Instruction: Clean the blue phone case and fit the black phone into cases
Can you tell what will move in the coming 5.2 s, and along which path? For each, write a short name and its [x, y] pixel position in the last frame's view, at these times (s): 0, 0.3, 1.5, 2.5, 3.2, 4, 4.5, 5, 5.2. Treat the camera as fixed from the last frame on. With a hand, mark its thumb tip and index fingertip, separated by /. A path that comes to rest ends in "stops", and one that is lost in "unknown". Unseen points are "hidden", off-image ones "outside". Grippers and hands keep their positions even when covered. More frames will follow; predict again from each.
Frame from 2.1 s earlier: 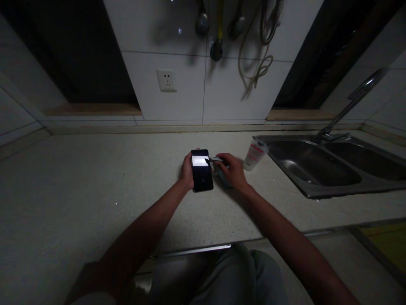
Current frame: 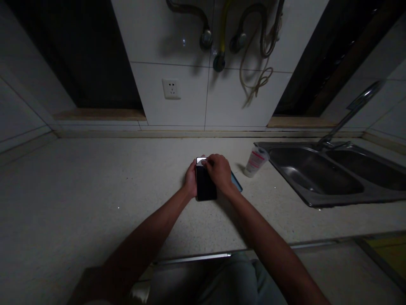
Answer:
small white cleaning wipe: [203, 162] [199, 162] [222, 156] [218, 169] [211, 172] [211, 163] [211, 191] [238, 165] [229, 174]
left hand: [199, 159]/[207, 157] [199, 160]/[208, 160] [196, 158]/[207, 155] [194, 159]/[205, 155] [196, 159]/[207, 156] [194, 159]/[206, 157] [189, 158]/[204, 156] [191, 158]/[207, 158] [196, 157]/[210, 159]
right hand: [204, 160]/[205, 163] [199, 161]/[200, 163] [223, 151]/[224, 154] [217, 168]/[220, 167] [211, 173]/[208, 174] [215, 165]/[213, 165] [214, 188]/[211, 187] [238, 155]/[234, 157] [222, 161]/[221, 162]

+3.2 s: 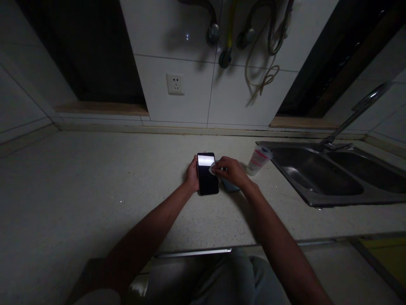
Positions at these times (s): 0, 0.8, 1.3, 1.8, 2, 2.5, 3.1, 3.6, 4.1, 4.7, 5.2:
small white cleaning wipe: [213, 169] [214, 160] [213, 187] [240, 163] [232, 172] [222, 181] [224, 172] [227, 156] [206, 165] [207, 166] [212, 166]
left hand: [198, 156]/[209, 154] [197, 156]/[209, 154] [192, 155]/[206, 153] [193, 155]/[210, 155] [199, 154]/[212, 156] [209, 155]/[214, 168] [212, 161]/[223, 169] [204, 159]/[224, 166] [199, 157]/[219, 163] stops
right hand: [213, 171]/[211, 171] [218, 162]/[215, 162] [217, 185]/[214, 184] [241, 153]/[237, 155] [225, 158]/[223, 160] [210, 165]/[207, 159] [219, 157]/[221, 161] [228, 154]/[229, 146] [212, 169]/[203, 164] [213, 169]/[206, 165] [216, 169]/[214, 170]

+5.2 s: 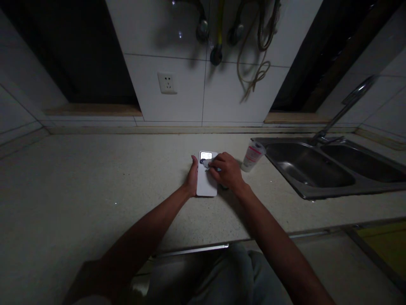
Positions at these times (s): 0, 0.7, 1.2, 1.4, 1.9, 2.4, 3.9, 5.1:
smartphone with black screen and white back: [207, 174] [207, 175] [207, 177] [208, 179] [207, 177] [208, 176] [198, 168] [196, 167]
small white cleaning wipe: [207, 164] [210, 156] [205, 157] [206, 159] [208, 163] [216, 154] [201, 181] [203, 173]
left hand: [194, 155]/[216, 161] [195, 158]/[217, 162] [196, 156]/[216, 165] [197, 158]/[217, 168] [196, 158]/[217, 169] [196, 158]/[220, 167] [185, 156]/[203, 152] [184, 157]/[200, 152]
right hand: [210, 167]/[208, 168] [212, 162]/[205, 158] [208, 165]/[201, 161] [209, 164]/[203, 161] [214, 170]/[203, 169] [222, 160]/[213, 157] [206, 187]/[203, 190] [207, 172]/[203, 172]

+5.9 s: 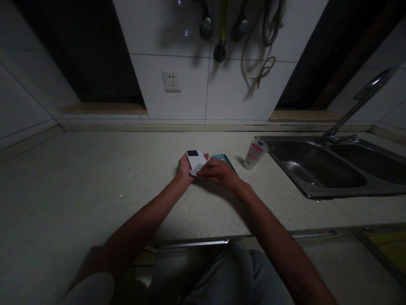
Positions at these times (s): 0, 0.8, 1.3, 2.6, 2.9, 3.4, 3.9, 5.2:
smartphone with black screen and white back: [197, 163] [196, 164] [195, 164] [200, 156] [199, 155] [205, 159] [210, 162] [215, 171]
small white cleaning wipe: [197, 170] [197, 171] [199, 171] hidden [218, 174] [218, 181] [227, 183] [231, 183]
left hand: [190, 152]/[200, 149] [188, 153]/[201, 151] [186, 154]/[197, 152] [189, 145]/[197, 146] [192, 145]/[193, 145] [199, 151]/[206, 152] [204, 157]/[205, 156] [213, 162]/[210, 165]
right hand: [200, 178]/[196, 177] [198, 178]/[198, 175] [201, 177]/[201, 176] [216, 158]/[216, 158] [214, 161]/[215, 162] [213, 176]/[215, 172] [220, 178]/[224, 176] [224, 174]/[225, 176]

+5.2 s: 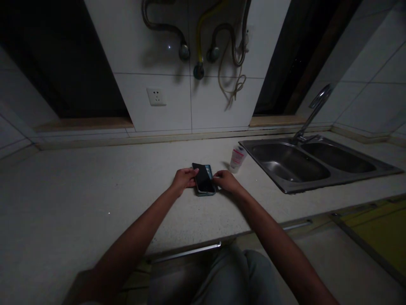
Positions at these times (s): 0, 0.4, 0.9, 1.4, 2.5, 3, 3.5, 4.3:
smartphone with black screen and white back: [203, 178] [202, 180] [201, 180] [200, 179] [198, 174] [197, 174] [194, 177] [197, 185]
blue phone case: [207, 180] [201, 183] [196, 183] [195, 181] [197, 176] [197, 176] [194, 179] [196, 187]
small white cleaning wipe: [219, 187] [221, 189] [224, 192] [225, 190] [227, 199] [226, 198] [225, 197] hidden
left hand: [201, 170]/[198, 173] [199, 173]/[198, 177] [198, 173]/[195, 176] [197, 172]/[193, 173] [189, 158]/[186, 163] [186, 157]/[185, 163] [186, 158]/[185, 163] [190, 168]/[190, 173]
right hand: [212, 180]/[213, 182] [213, 179]/[211, 182] [208, 179]/[209, 181] [211, 176]/[210, 177] [203, 190]/[202, 188] [203, 189]/[204, 188] [202, 185]/[205, 188] [219, 171]/[219, 169]

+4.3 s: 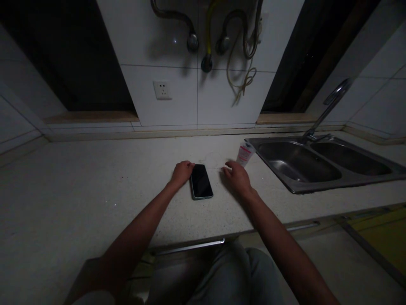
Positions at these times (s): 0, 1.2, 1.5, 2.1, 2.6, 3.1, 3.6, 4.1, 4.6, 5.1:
smartphone with black screen and white back: [201, 181] [201, 183] [201, 182] [200, 180] [201, 183] [197, 177] stops
blue phone case: [201, 183] [201, 184] [201, 184] [200, 181] [201, 184] [197, 179] stops
left hand: [195, 164]/[194, 169] [187, 169]/[185, 174] [197, 172]/[193, 179] [202, 165]/[203, 164] [194, 160]/[210, 167] [180, 157]/[203, 162] [179, 158]/[202, 161] stops
right hand: [225, 167]/[224, 165] [211, 171]/[212, 167] [204, 178]/[204, 173] [203, 174]/[200, 163] [216, 163]/[210, 166] [211, 169]/[209, 177] [211, 170]/[207, 176] [211, 170]/[208, 177] [210, 171]/[207, 178] [213, 168]/[209, 169]

